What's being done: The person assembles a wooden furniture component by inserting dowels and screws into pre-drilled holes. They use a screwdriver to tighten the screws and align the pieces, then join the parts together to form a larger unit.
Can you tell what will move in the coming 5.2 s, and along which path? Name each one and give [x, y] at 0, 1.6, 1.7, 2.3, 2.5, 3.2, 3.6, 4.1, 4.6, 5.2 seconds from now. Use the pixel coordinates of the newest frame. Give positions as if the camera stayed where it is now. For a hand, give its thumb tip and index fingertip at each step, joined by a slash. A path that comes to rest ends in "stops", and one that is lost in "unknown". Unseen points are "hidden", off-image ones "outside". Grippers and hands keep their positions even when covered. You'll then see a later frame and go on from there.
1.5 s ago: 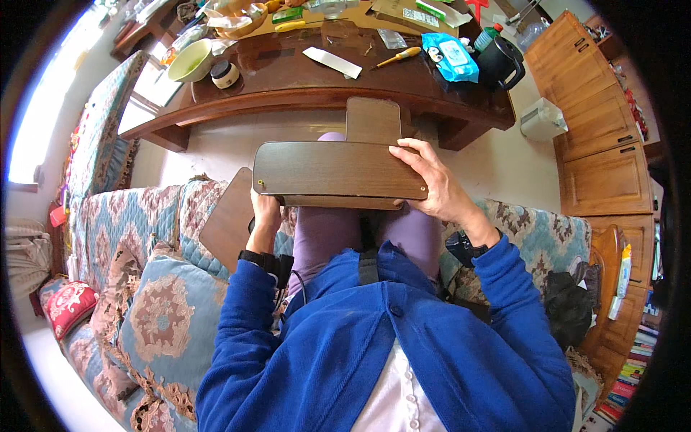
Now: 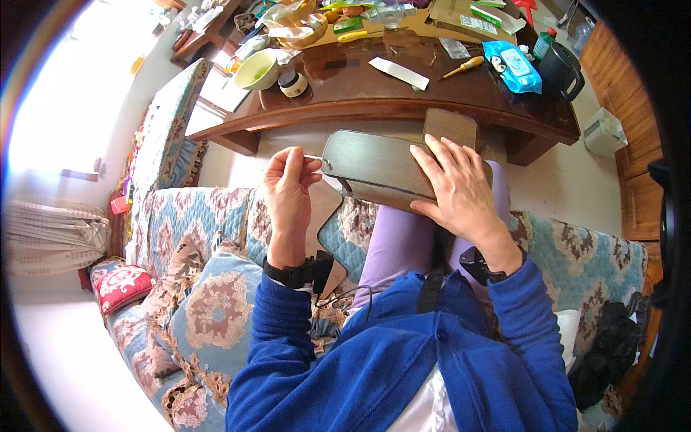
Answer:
partly assembled wooden shelf: [391, 168] [411, 174] [411, 174] [409, 173] [420, 175] [420, 176] [414, 172] [427, 173] [425, 170] [420, 166]
metal hex key: [313, 158] [309, 166] [309, 167] [307, 174] [308, 170] [313, 155] [315, 147] [318, 160] [320, 175] [312, 160]
left hand: [293, 153]/[300, 151] [290, 166]/[295, 165] [290, 166]/[295, 166] [280, 172]/[300, 174] [294, 173]/[306, 178] [301, 161]/[310, 172] [322, 148]/[316, 161] [340, 155]/[333, 155] [355, 194]/[340, 201] [303, 161]/[296, 160]
right hand: [420, 203]/[419, 147] [330, 173]/[324, 158] [329, 171]/[324, 159] [323, 168]/[323, 166] [322, 170]/[323, 168] [323, 167]/[324, 165] [340, 149]/[335, 135] [379, 103]/[371, 102] [370, 103]/[365, 102] [361, 106]/[362, 104]

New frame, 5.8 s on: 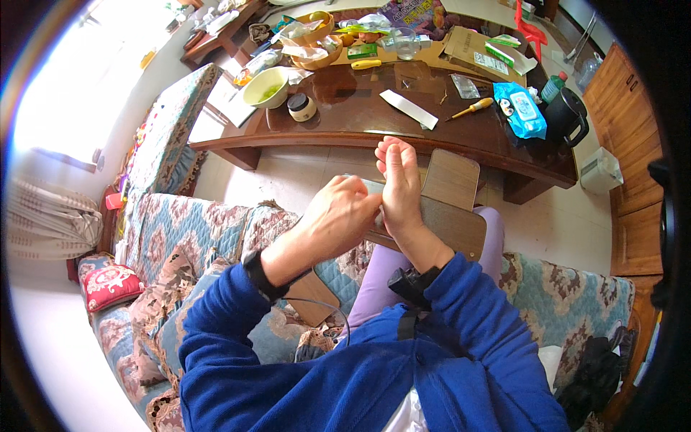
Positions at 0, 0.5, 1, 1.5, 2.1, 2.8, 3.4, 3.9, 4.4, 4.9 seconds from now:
metal hex key: [333, 195] [345, 193] [332, 223] [317, 206] hidden hidden [339, 214] [318, 220] [325, 195] [337, 182]
left hand: [373, 215]/[375, 207] [369, 206]/[360, 189] [357, 240]/[348, 240] [304, 205]/[296, 204] [349, 186]/[339, 190] [370, 216]/[360, 218] [374, 221]/[359, 223] [313, 232]/[305, 234] [319, 187]/[306, 190] [343, 188]/[334, 188]
right hand: [395, 143]/[383, 140] [394, 140]/[383, 137] [375, 153]/[373, 145] [365, 159]/[367, 151] [366, 158]/[369, 150] [371, 153]/[369, 147] [374, 151]/[372, 145] [365, 160]/[365, 152] [360, 164]/[368, 151] [361, 160]/[371, 148]

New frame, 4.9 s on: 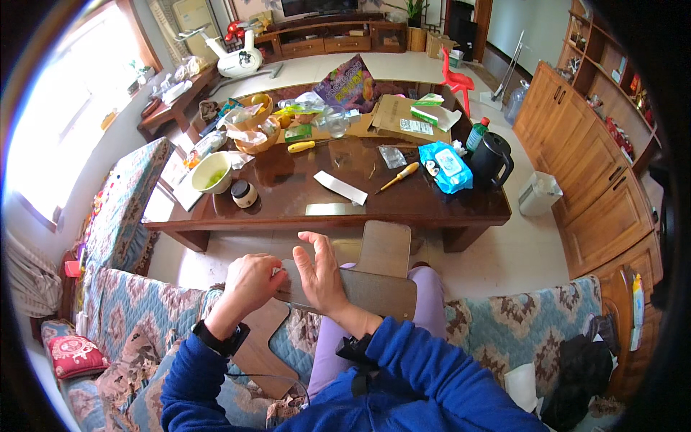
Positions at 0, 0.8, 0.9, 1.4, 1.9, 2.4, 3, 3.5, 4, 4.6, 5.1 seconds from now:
partly assembled wooden shelf: [356, 291] [349, 290] [348, 291] [348, 292] [350, 290] [351, 287] [349, 288] [362, 282] [367, 282] [337, 286] [339, 285]
metal hex key: [278, 269] [278, 309] [277, 310] [266, 303] [267, 292] [265, 273] [268, 266] [274, 270] [274, 283] [274, 299] [271, 286]
left hand: [283, 274]/[276, 274] [290, 319]/[262, 294] [290, 318]/[264, 294] [265, 320]/[263, 311] [250, 294]/[260, 285] [259, 267]/[259, 257] [276, 276]/[265, 275] [282, 274]/[277, 266] [275, 319]/[288, 310] [283, 309]/[274, 286] [256, 290]/[265, 281]
right hand: [295, 249]/[303, 236] [292, 251]/[299, 239] [292, 252]/[298, 240] [291, 252]/[298, 239] [291, 252]/[298, 240] [293, 245]/[301, 233] [288, 248]/[297, 236] [335, 220]/[319, 219] [331, 219]/[319, 218] [349, 309]/[342, 257] [354, 308]/[342, 259]

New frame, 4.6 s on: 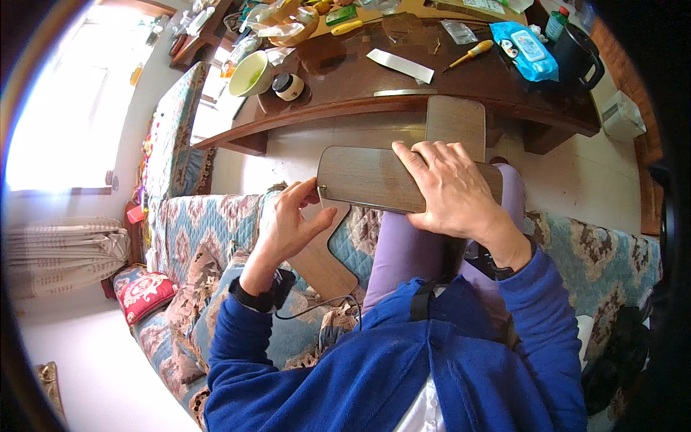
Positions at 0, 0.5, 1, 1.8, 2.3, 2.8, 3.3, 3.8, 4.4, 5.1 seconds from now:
metal hex key: [322, 199] [317, 183] [306, 173] hidden hidden hidden [320, 193] [314, 186] [311, 169] [330, 154]
brass screw: [323, 189] [324, 186] [321, 184] [320, 174] [322, 179] [323, 183] stops
left hand: [331, 210]/[322, 183] [300, 190]/[310, 178] [307, 177]/[296, 168] [315, 162]/[300, 170] [341, 196]/[333, 192] [347, 191]/[315, 167] [327, 210]/[317, 166] [305, 202]/[305, 192] [307, 172]/[307, 147] [329, 169]/[317, 171]

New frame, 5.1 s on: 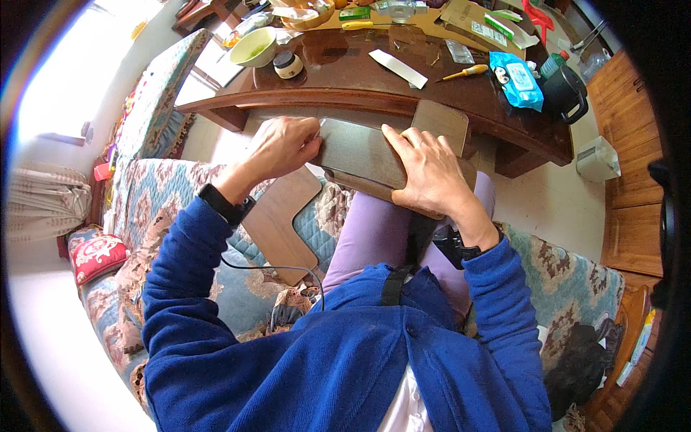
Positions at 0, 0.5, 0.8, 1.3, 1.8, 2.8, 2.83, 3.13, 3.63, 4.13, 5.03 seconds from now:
partly assembled wooden shelf: [380, 158] [389, 160] [379, 161] [379, 158] [377, 159] [381, 155] [381, 155] [385, 157] [428, 145] [479, 133] [437, 184]
metal hex key: [322, 125] [332, 162] [313, 157] [319, 159] [304, 158] hidden hidden hidden [250, 129] hidden hidden
left hand: [318, 139]/[305, 138] [320, 169]/[316, 153] [332, 150]/[303, 136] [334, 162]/[302, 136] [293, 179]/[309, 133] [303, 143]/[301, 143] [303, 142]/[300, 141] [312, 140]/[307, 138] [248, 131]/[258, 135] [334, 149]/[345, 152] [376, 144]/[386, 159]
right hand: [397, 188]/[390, 128] [401, 189]/[392, 129] [396, 190]/[388, 127] [397, 190]/[389, 128] [400, 189]/[388, 128] [397, 190]/[393, 125] [398, 191]/[394, 126] [404, 194]/[404, 127] [483, 146]/[486, 100] [543, 185]/[519, 150] [421, 258]/[408, 251]

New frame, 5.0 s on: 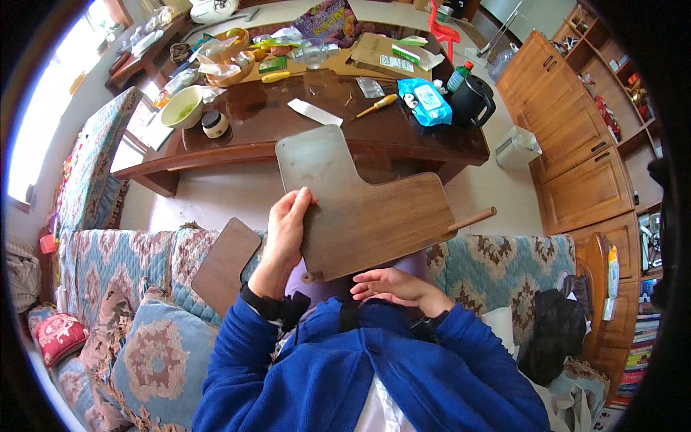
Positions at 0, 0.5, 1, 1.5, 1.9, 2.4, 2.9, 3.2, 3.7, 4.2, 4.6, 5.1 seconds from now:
partly assembled wooden shelf: [365, 214] [364, 215] [356, 238] [354, 225] [358, 230] [360, 227] [360, 229] [362, 225] [365, 226] [363, 227] [361, 226] [402, 236]
metal hex key: hidden [314, 187] [242, 232] [251, 227] hidden hidden hidden hidden hidden hidden hidden hidden
L-shaped wooden panel: [223, 268] [223, 268] [223, 268] [223, 268] [223, 268] [223, 268] [223, 268] [216, 272] [216, 281] [225, 273] [192, 271] [339, 149]
left hand: [305, 190]/[316, 202] [314, 188]/[320, 205] [244, 238]/[248, 235] [249, 232]/[255, 232] [270, 275]/[265, 280] [270, 277]/[264, 279] [217, 281]/[209, 278] [214, 286]/[190, 293] [206, 285]/[201, 292] [209, 278]/[217, 276] [151, 288]/[158, 278] [306, 246]/[319, 231]
right hand: [367, 283]/[354, 280] [487, 246]/[476, 206] [451, 266]/[442, 249] [477, 273]/[456, 236] [473, 262]/[461, 255] [478, 264]/[463, 253] [482, 257]/[465, 248] [472, 230]/[462, 217] [474, 240]/[464, 225] [472, 243]/[461, 230] [469, 244]/[455, 236] [500, 230]/[453, 236]

